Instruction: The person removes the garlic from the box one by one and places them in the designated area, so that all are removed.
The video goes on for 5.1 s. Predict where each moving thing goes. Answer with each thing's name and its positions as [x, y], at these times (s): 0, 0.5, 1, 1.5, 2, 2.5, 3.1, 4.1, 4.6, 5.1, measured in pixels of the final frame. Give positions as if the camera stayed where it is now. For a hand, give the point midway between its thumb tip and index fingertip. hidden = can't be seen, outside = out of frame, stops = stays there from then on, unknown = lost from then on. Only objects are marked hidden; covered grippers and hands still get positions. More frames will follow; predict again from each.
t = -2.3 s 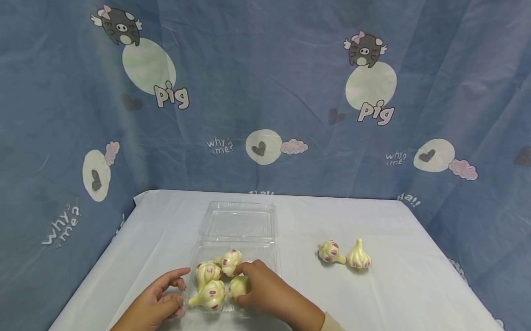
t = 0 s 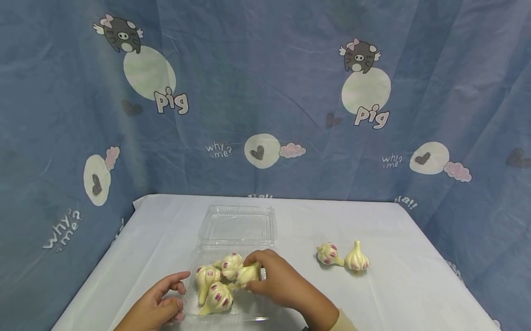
garlic bulb: [248, 276] [252, 271] [258, 265] [268, 260] [287, 261] [313, 262] [342, 255] [385, 252] [385, 262] [382, 265]
right hand: [237, 276] [242, 271] [247, 264] [257, 258] [276, 260] [300, 260] [330, 249] [375, 247] [375, 254] [374, 253]

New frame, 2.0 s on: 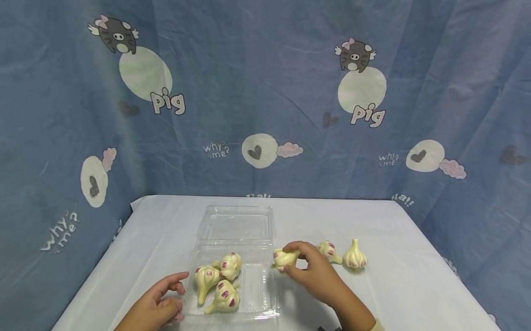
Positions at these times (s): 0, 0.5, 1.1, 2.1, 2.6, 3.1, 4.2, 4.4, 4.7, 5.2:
garlic bulb: [285, 259] [311, 260] [339, 252] [382, 249] [382, 260] [379, 262] stops
right hand: [274, 259] [298, 258] [327, 247] [372, 244] [372, 251] [371, 251] [373, 250] [381, 243] [377, 240] [319, 258]

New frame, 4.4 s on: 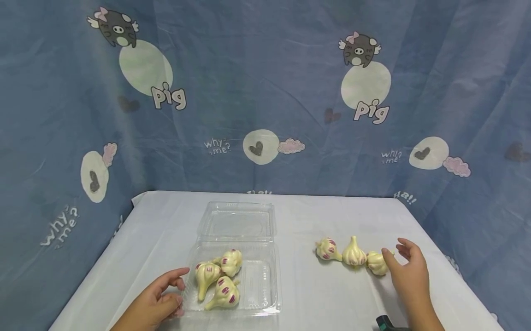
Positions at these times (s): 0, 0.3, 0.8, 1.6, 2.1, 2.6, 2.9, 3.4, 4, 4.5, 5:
garlic bulb: [227, 292] [227, 292] [227, 292] [227, 292] [227, 292] [227, 292] [224, 293] [220, 292] [221, 292] [225, 286] [233, 279]
right hand: [383, 242] [379, 238] [320, 256] [252, 275] [235, 286] [223, 287] [216, 290] [211, 292] [213, 292] [217, 286] [224, 279]

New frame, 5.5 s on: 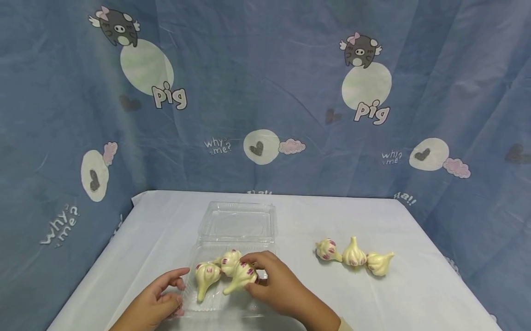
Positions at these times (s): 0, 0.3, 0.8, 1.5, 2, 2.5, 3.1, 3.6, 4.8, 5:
garlic bulb: [243, 277] [253, 268] [276, 261] [300, 261] [315, 273] [328, 276] [334, 274] stops
right hand: [235, 273] [245, 265] [268, 257] [292, 257] [305, 269] [318, 272] [324, 268] [323, 267] [288, 268] [269, 272]

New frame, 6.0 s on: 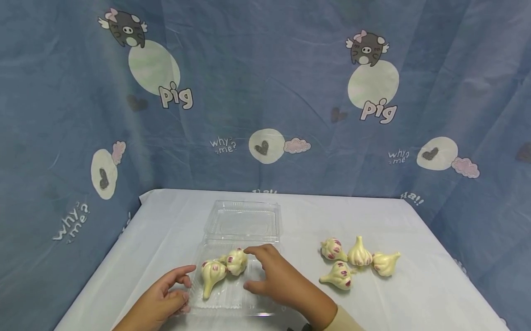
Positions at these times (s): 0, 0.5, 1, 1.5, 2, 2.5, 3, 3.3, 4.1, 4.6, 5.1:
garlic bulb: [236, 262] [236, 262] [235, 265] [235, 266] [234, 266] [235, 266] [235, 262] [235, 261] [240, 254] [243, 252] [248, 255]
right hand: [236, 266] [229, 267] [227, 268] [230, 265] [230, 266] [231, 266] [232, 262] [232, 261] [238, 252] [241, 248] [246, 252]

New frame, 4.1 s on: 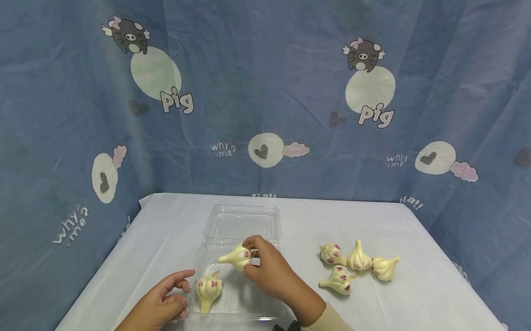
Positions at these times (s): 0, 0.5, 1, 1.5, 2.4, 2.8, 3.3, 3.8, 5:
garlic bulb: [239, 257] [241, 255] [247, 259] [259, 258] [281, 259] [289, 260] [300, 261] [312, 259] [341, 261]
right hand: [237, 256] [240, 251] [245, 255] [256, 256] [279, 258] [287, 260] [298, 260] [311, 260] [340, 261]

